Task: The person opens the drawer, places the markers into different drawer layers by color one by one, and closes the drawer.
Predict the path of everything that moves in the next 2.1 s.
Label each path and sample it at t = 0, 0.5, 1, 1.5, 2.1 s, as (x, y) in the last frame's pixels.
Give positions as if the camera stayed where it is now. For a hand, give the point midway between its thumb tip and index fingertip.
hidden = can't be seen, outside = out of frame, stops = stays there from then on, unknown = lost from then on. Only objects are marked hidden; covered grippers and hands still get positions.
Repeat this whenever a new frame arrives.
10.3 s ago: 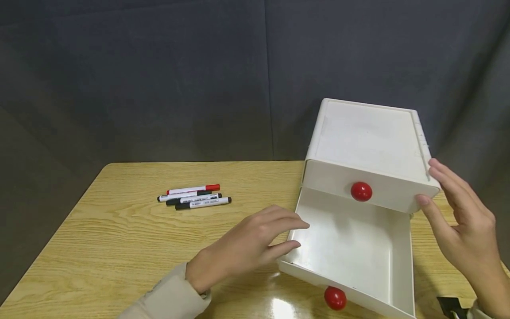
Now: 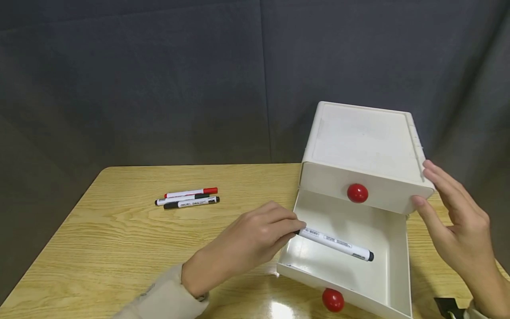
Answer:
white marker with black cap: (331, 243) (342, 251) (335, 255) (337, 264) (329, 276)
left hand: (299, 227) (311, 235) (314, 241) (311, 255) unknown

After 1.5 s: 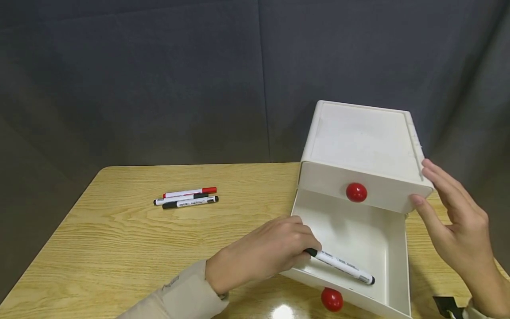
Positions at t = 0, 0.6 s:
white marker with black cap: (336, 263) (328, 275)

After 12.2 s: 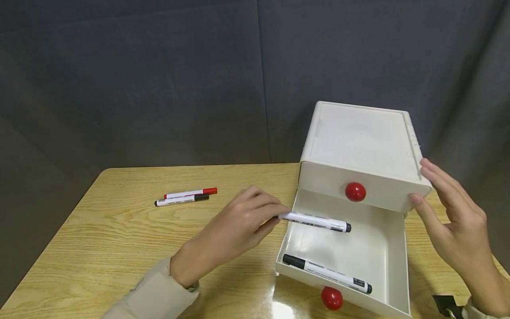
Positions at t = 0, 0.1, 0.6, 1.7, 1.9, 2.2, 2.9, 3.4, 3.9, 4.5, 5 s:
white marker with black cap: (311, 221) (314, 221) (334, 234) (336, 251) (333, 251) (333, 256) (328, 263) stops
left hand: (284, 214) (286, 215) (304, 222) (314, 237) (313, 239) (313, 247) (313, 236) (298, 223) (278, 213) (255, 209) unknown

